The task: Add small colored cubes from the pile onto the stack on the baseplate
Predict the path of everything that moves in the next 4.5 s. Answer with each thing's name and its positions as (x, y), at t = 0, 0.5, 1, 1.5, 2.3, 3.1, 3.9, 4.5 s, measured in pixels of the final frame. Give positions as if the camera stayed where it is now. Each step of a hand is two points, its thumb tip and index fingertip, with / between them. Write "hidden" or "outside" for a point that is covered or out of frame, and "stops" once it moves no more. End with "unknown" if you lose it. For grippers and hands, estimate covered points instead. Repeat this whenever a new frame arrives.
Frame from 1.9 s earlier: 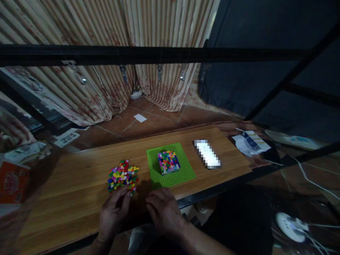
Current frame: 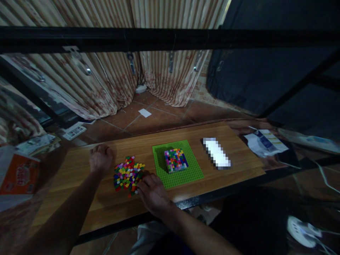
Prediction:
small green cube: hidden hidden hidden (141, 178) (160, 174) (182, 151) (179, 149) (179, 149)
right hand: (138, 190)/(137, 188) (140, 189)/(137, 185) (144, 186)/(138, 184) (145, 185)/(139, 182) (159, 176)/(159, 173) (184, 151)/(182, 149) (180, 150)/(178, 149) (179, 150)/(179, 149)

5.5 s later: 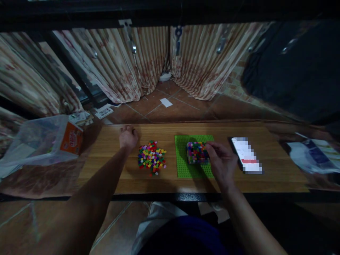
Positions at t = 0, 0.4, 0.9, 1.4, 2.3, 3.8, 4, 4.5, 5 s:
small dark cube: hidden hidden (163, 165) (163, 164) (212, 144) (203, 143) (203, 142) (202, 142) hidden
right hand: (205, 147)/(204, 144) (166, 171)/(162, 169) (166, 168)/(163, 171) (165, 172)/(161, 172) (215, 144)/(211, 144) (205, 143)/(201, 142) (205, 143)/(201, 142) (204, 143)/(201, 140) (202, 142)/(200, 142)

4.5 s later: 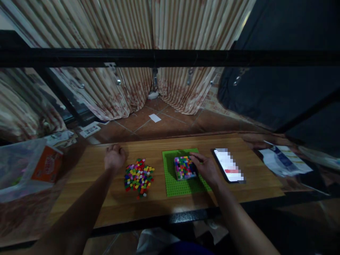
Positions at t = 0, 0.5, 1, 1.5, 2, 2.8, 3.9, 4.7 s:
small gray-white cube: (144, 195) (144, 195) (144, 195) (145, 196) (186, 178) (192, 156) (190, 156) (188, 156)
right hand: (192, 157)/(189, 154) (190, 156)/(188, 156) (186, 167)/(184, 162) (145, 196)/(145, 199) (188, 181)/(185, 178) (195, 157)/(190, 157) (193, 158)/(187, 151) (189, 153)/(185, 156)

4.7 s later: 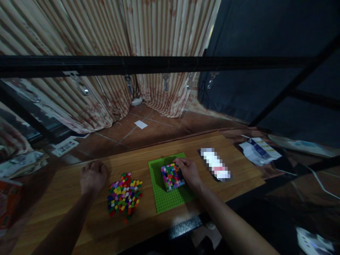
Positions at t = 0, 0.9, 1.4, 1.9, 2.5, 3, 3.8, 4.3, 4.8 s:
small pale pink cube: hidden hidden hidden hidden hidden (143, 194) (157, 193) (186, 175) (178, 165)
right hand: (176, 159)/(173, 163) (180, 160)/(172, 161) (179, 164)/(173, 164) (180, 164)/(174, 165) (185, 164)/(184, 159) (146, 198)/(141, 196) (155, 195)/(156, 193) (188, 176)/(186, 173) (178, 167)/(178, 165)

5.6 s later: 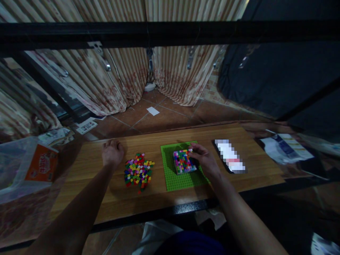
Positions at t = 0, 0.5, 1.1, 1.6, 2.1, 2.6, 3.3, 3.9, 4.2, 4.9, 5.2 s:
right hand: (189, 154)/(191, 146) (188, 154)/(191, 145) (201, 154)/(204, 148) (157, 189)/(151, 189) (141, 193)/(139, 193) (150, 181)/(146, 182) (147, 186)/(143, 185) (152, 185)/(146, 185) (148, 187)/(146, 187) (146, 184)/(150, 182) (150, 184)/(149, 182)

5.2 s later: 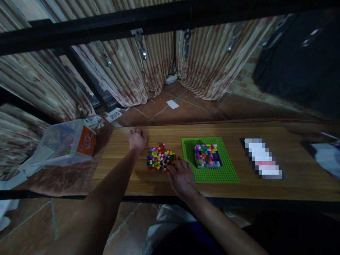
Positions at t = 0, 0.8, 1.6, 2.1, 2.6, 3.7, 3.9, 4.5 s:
right hand: (169, 171)/(168, 170) (168, 171)/(166, 170) (176, 154)/(172, 153) (174, 153)/(169, 150) (167, 154)/(165, 154) (173, 164)/(173, 162) (175, 161)/(174, 160) (176, 163)/(169, 160)

